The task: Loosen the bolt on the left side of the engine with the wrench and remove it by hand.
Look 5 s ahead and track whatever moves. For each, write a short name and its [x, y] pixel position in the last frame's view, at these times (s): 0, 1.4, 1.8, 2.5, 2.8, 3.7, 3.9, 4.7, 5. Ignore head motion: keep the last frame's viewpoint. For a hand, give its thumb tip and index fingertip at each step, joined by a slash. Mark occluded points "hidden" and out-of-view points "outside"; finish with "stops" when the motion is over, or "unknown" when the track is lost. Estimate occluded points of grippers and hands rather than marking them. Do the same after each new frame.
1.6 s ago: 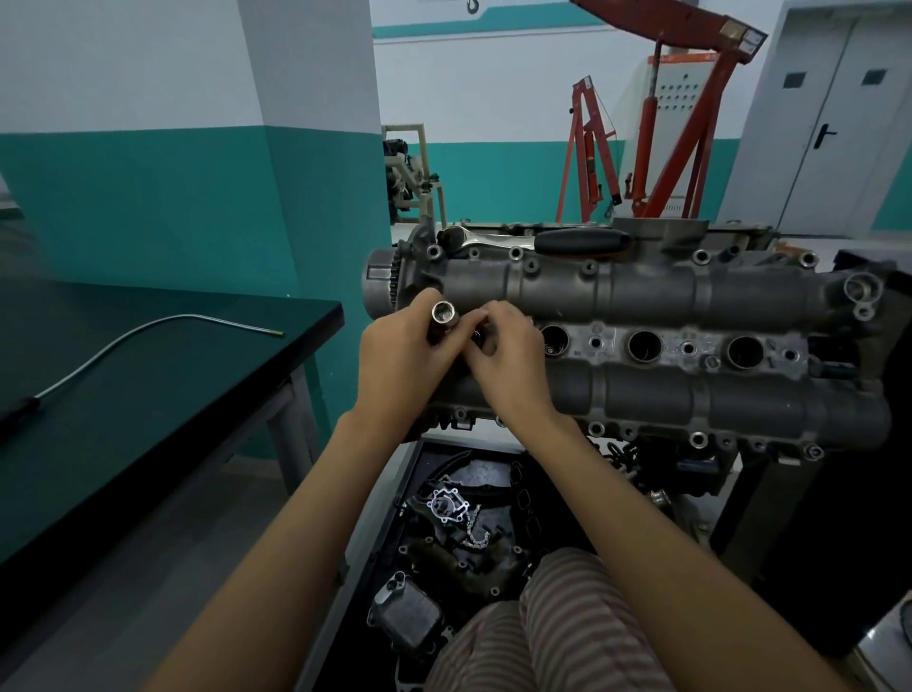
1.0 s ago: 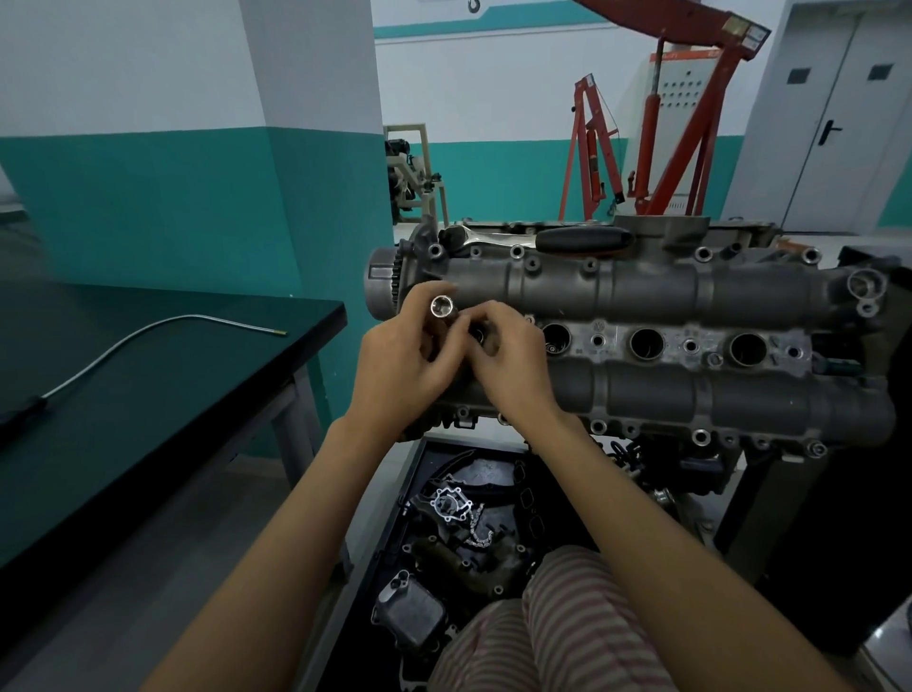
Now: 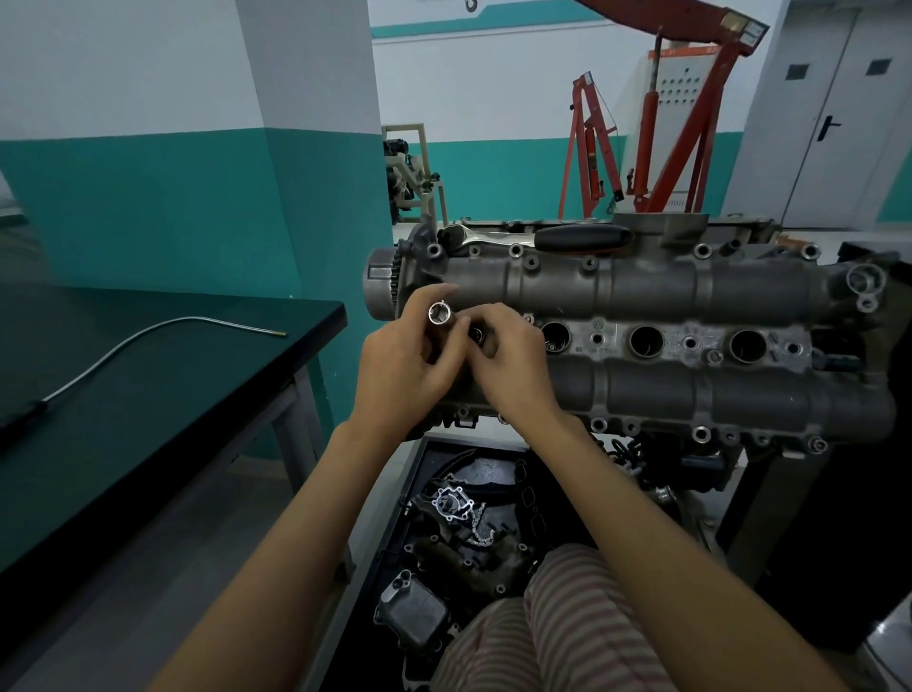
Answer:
chrome socket wrench with long extension: [443, 317] [452, 314] [451, 318] [448, 306] [448, 316] [449, 315] [447, 309] [452, 306] [457, 304]
left hand: [464, 315]/[455, 295] [467, 316]/[451, 315] [475, 318]/[446, 321] [459, 312]/[445, 312] [471, 318]/[454, 300] [465, 318]/[456, 299] [465, 312]/[444, 318] [471, 314]/[454, 310] [474, 311]/[456, 310]
right hand: [460, 334]/[453, 322] [462, 331]/[464, 328] [462, 331]/[464, 325] [461, 331]/[458, 297] [465, 332]/[461, 323] [464, 331]/[464, 322] [462, 332]/[462, 307] [469, 331]/[459, 316] [466, 333]/[456, 306]

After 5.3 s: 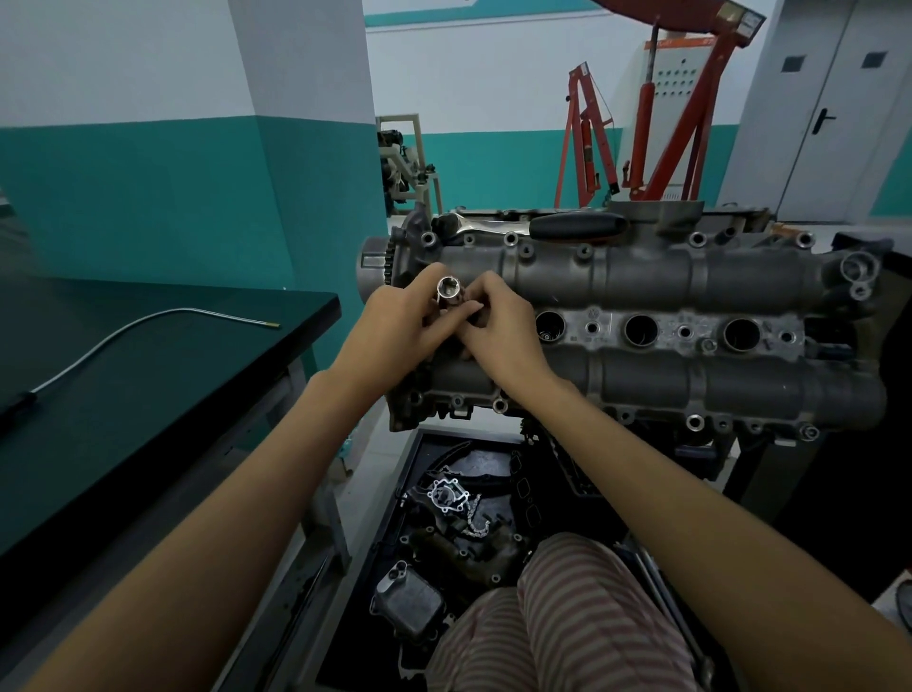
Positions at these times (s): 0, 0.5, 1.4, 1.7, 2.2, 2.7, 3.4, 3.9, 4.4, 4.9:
right hand: [448, 316]/[460, 308] [448, 320]/[452, 308] [451, 318]/[455, 316] [443, 321]/[455, 302] [449, 319]/[457, 292] [450, 319]/[458, 286] [449, 319]/[464, 312] stops

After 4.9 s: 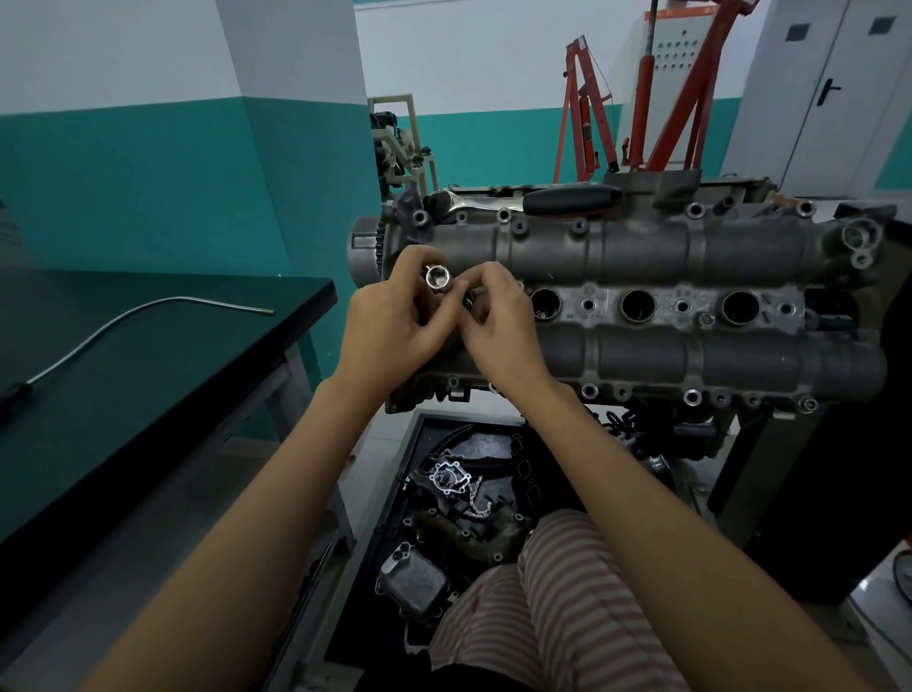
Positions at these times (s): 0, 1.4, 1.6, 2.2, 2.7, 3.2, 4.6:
left hand: [461, 280]/[439, 272] [451, 279]/[435, 274] [464, 280]/[426, 289] [461, 279]/[428, 293] [450, 281]/[434, 279] [453, 277]/[433, 278] [459, 279]/[426, 288]
right hand: [447, 300]/[453, 292] [448, 301]/[448, 294] [445, 300]/[451, 283] [445, 298]/[449, 274] [449, 302]/[442, 270] [449, 300]/[442, 270] [445, 301]/[457, 248]

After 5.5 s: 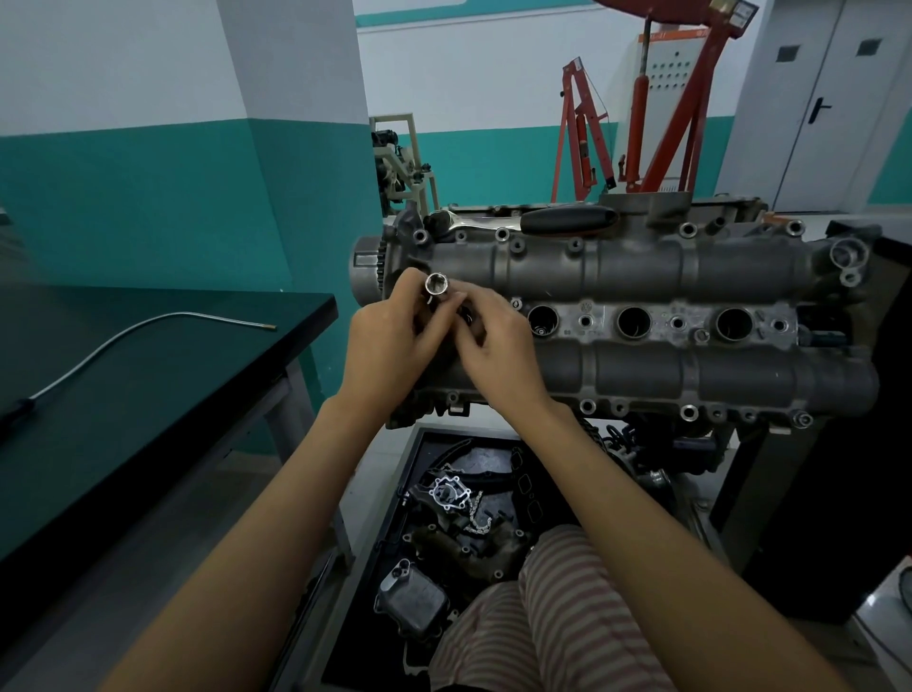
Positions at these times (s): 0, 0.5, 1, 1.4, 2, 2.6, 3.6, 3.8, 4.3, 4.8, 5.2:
right hand: [453, 316]/[448, 282] [453, 314]/[446, 282] [452, 315]/[445, 298] [452, 313]/[445, 299] [451, 318]/[448, 284] [447, 320]/[453, 299] [448, 318]/[454, 306] [454, 314]/[445, 295] [455, 314]/[444, 294] [454, 316]/[443, 299] [437, 321]/[453, 297]

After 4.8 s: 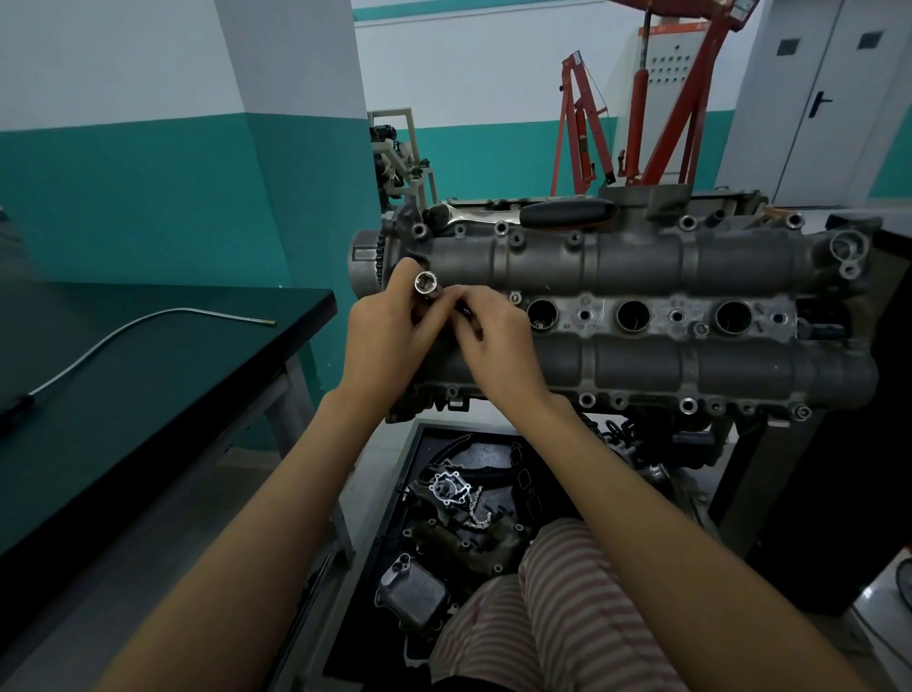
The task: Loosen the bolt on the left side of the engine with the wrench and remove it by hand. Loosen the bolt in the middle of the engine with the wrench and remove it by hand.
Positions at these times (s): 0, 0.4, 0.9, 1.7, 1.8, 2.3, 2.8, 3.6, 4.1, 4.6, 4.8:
chrome socket wrench with long extension: [430, 288] [436, 293] [456, 307] [430, 311] [438, 321] [434, 332] [432, 318] [547, 342] [572, 366] [314, 353] [183, 367]
spark plug: hidden hidden hidden hidden hidden hidden hidden [439, 308] [428, 266] [241, 281] [180, 287]
left hand: [453, 286]/[422, 299] [456, 297]/[426, 301] [459, 262]/[410, 285] [441, 299]/[431, 314] [447, 313]/[438, 330] [413, 302]/[428, 380] [450, 309]/[474, 330] [458, 289]/[482, 290] [423, 234]/[446, 239] [266, 257]/[272, 263] [179, 295]/[189, 306]
right hand: [454, 311]/[443, 293] [436, 315]/[452, 291] [471, 311]/[463, 259] [447, 292]/[421, 318] [444, 302]/[422, 309] [446, 313]/[435, 297] [438, 290]/[417, 299] [478, 310]/[481, 293] [497, 253]/[510, 289] [239, 231]/[253, 265] [179, 269]/[158, 283]

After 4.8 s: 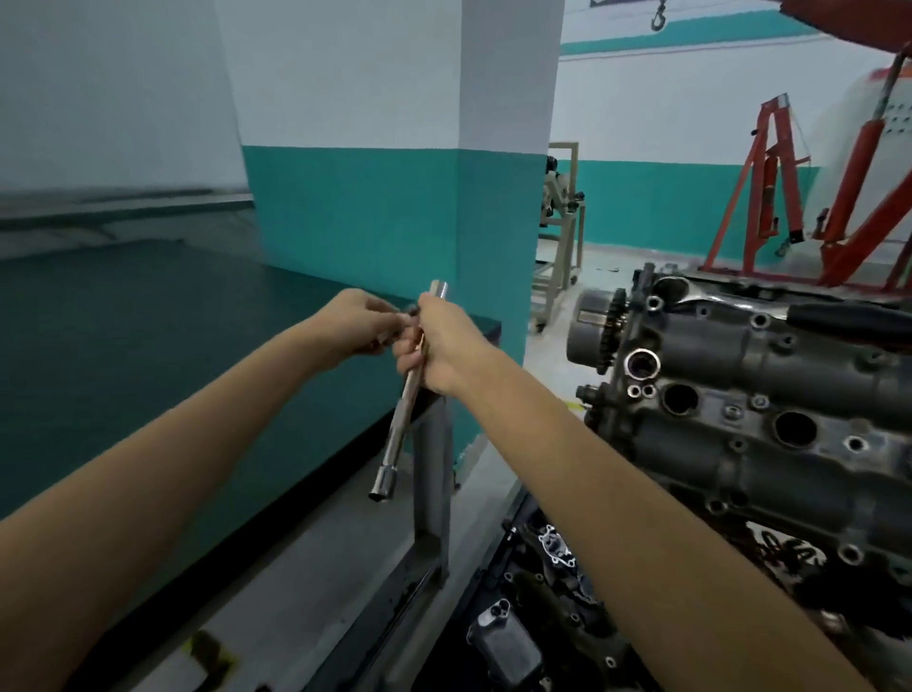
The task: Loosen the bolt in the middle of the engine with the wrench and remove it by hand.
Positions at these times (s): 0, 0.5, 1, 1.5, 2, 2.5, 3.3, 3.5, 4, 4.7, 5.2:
chrome socket wrench with long extension: [409, 391] [350, 420] [367, 415] [600, 461] [781, 471] hidden hidden hidden hidden [842, 435] outside
spark plug: [406, 312] [356, 360] [353, 357] [356, 364] stops
left hand: [408, 321]/[411, 331] [349, 357]/[347, 349] [343, 348]/[341, 336] [660, 364]/[660, 369] [873, 412]/[831, 421] outside [894, 343]/outside [910, 355]/outside [902, 359]/outside [736, 350]/[785, 374] [734, 382]/[760, 391]
right hand: [422, 303]/[412, 316] [355, 377]/[356, 372] [369, 366]/[369, 365] [625, 371]/[603, 353] [786, 423]/[809, 423] [774, 430]/[766, 447] [774, 418]/[776, 405] [770, 418]/[774, 393] [769, 417]/[763, 392] [808, 422]/[837, 435] outside

